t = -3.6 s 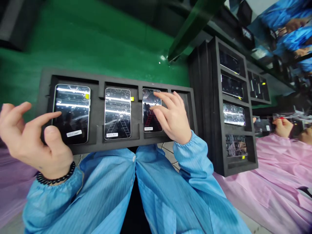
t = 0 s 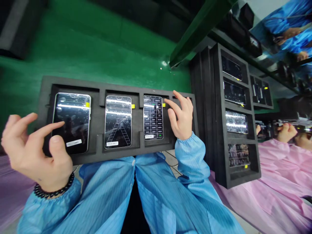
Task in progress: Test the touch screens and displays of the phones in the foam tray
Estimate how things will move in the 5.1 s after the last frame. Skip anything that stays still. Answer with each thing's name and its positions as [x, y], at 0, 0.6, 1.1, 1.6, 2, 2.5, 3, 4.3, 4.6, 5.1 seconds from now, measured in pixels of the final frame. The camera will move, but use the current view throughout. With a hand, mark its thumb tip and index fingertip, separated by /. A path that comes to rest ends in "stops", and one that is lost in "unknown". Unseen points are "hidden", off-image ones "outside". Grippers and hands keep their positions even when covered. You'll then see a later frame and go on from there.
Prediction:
right hand: [168, 109]/[163, 102] [130, 109]/[129, 99] [122, 125]/[121, 116] [111, 145]/[112, 135] [104, 160]/[106, 147] [107, 138]/[106, 132] [106, 105]/[106, 98] [121, 141]/[121, 131] [124, 150]/[125, 141] [125, 141]/[130, 145]

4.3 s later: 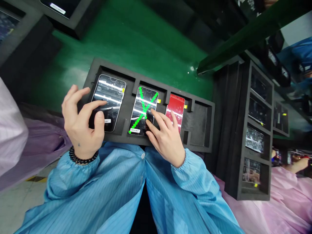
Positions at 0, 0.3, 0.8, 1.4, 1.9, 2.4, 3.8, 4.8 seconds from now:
left hand: [103, 113]/[105, 102] [103, 114]/[106, 102] [104, 113]/[106, 102] [142, 109]/[148, 97] [152, 113]/[160, 99] [124, 144]/[135, 126] [134, 152]/[137, 130] [132, 152]/[138, 130]
right hand: [147, 131]/[146, 122] [149, 139]/[148, 131] [154, 131]/[154, 137] [198, 119]/[191, 114] [193, 120]/[185, 114] [183, 140]/[178, 133] [171, 141]/[167, 132] [172, 142]/[170, 130]

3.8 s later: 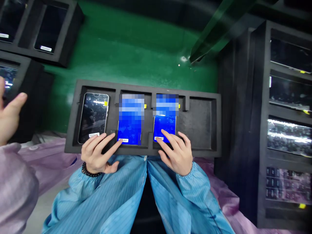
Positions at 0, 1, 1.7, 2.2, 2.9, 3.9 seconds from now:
smartphone with light frame: [165, 120] [165, 120] [165, 120] [165, 120] [165, 120] [170, 123]
clear screen film with yellow tab: [165, 120] [165, 120] [165, 120] [165, 120] [165, 120] [171, 123]
left hand: [120, 163]/[121, 140] [118, 163]/[119, 141] [170, 115]/[173, 99] [168, 103]/[169, 86] [162, 91]/[163, 87] [166, 96]/[188, 117]
right hand: [160, 148]/[156, 138] [161, 149]/[157, 137] [174, 101]/[172, 95] [175, 90]/[175, 97] [170, 94]/[168, 97] [195, 119]/[190, 126]

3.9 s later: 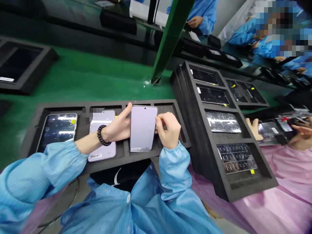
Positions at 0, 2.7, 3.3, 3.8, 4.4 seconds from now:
smartphone with light frame: [143, 129] [133, 220] [136, 130] [142, 131] [142, 131]
clear screen film with yellow tab: [143, 129] [94, 207] [136, 129] [142, 131] [142, 131]
left hand: [131, 104]/[153, 118] [122, 171]/[159, 181] [130, 107]/[144, 114] [109, 114]/[110, 116] [74, 101]/[110, 114]
right hand: [156, 117]/[156, 124] [147, 173]/[136, 173] [177, 167]/[171, 173] [175, 162]/[170, 166] [150, 160]/[145, 166]

